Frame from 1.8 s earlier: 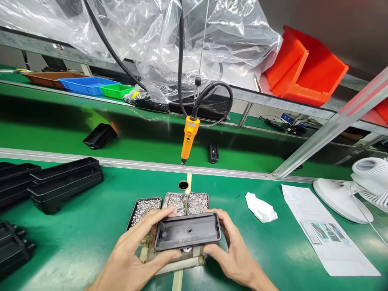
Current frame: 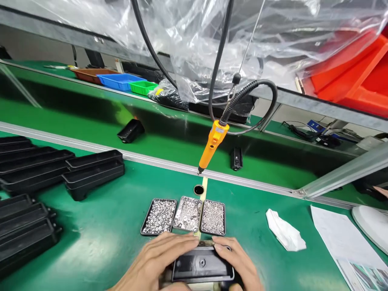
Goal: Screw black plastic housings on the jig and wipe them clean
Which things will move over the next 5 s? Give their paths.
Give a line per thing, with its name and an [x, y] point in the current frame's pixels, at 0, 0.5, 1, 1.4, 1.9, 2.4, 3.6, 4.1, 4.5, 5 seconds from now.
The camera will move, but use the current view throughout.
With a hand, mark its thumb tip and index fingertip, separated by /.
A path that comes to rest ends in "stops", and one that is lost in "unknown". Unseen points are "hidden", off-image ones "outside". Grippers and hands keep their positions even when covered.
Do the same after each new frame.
orange electric screwdriver: [212, 145] [212, 145] [212, 145] [212, 145] [212, 145] [212, 145] hidden hidden hidden [240, 224]
small metal washer: hidden hidden [183, 212] [191, 232] [203, 263] stops
left hand: [187, 277]/[196, 241] [188, 206]/[187, 213] [185, 212]/[184, 222] [192, 258]/[195, 270] outside/[205, 266] [179, 213]/[183, 213] [170, 213]/[176, 213] unknown
right hand: outside/[220, 248] [240, 240]/[229, 223] [232, 241]/[225, 226] [231, 241]/[226, 227] [231, 240]/[225, 227] [235, 240]/[227, 226] unknown

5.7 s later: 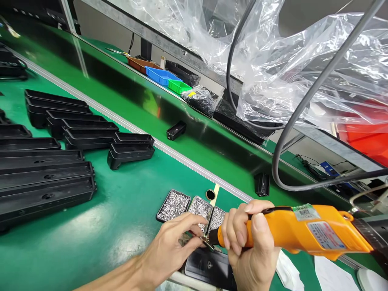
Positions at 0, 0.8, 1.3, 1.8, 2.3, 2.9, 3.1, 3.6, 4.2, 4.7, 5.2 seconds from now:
orange electric screwdriver: [291, 230] [258, 179] [241, 172] [239, 172] [244, 173] [244, 173] [244, 173] [243, 173] [243, 173] [277, 184] [280, 242]
left hand: [196, 235]/[207, 226] [215, 284]/[214, 244] [210, 260]/[215, 242] [203, 255]/[216, 238] [204, 256]/[215, 242] [199, 256]/[214, 242] [198, 258]/[214, 244] [199, 260]/[215, 242] [205, 278]/[214, 248] outside/[215, 247] outside/[214, 251]
right hand: [257, 208]/[251, 212] [245, 169]/[246, 173] [229, 165]/[232, 170] [227, 166]/[230, 170] [231, 166]/[234, 171] [230, 167]/[233, 172] [230, 168]/[233, 172] [230, 167]/[233, 172] [230, 167]/[232, 172] [263, 174]/[261, 178] [266, 232]/[259, 236]

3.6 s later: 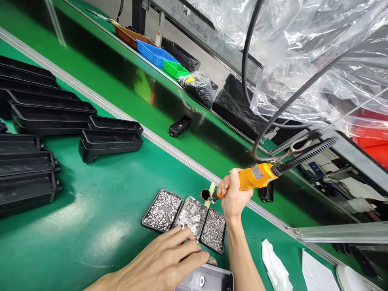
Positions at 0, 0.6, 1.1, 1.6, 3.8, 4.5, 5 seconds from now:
black plastic housing: [204, 280] [203, 282] [202, 285] [201, 286] [200, 282] [196, 258] [194, 240]
orange electric screwdriver: [249, 179] [250, 179] [309, 208] hidden [344, 247] [317, 187] [317, 187]
white wiping cloth: [276, 266] [276, 266] [276, 266] [276, 266] [276, 266] [269, 256] [198, 247]
left hand: [190, 278]/[211, 258] outside/[209, 264] outside/[210, 261] outside/[208, 268] outside/[206, 261] unknown
right hand: [233, 169]/[235, 175] [233, 169]/[234, 174] [277, 184]/[273, 188] [286, 270]/[276, 274] [280, 211]/[278, 200] [279, 264]/[273, 262] [216, 269]/[206, 259]

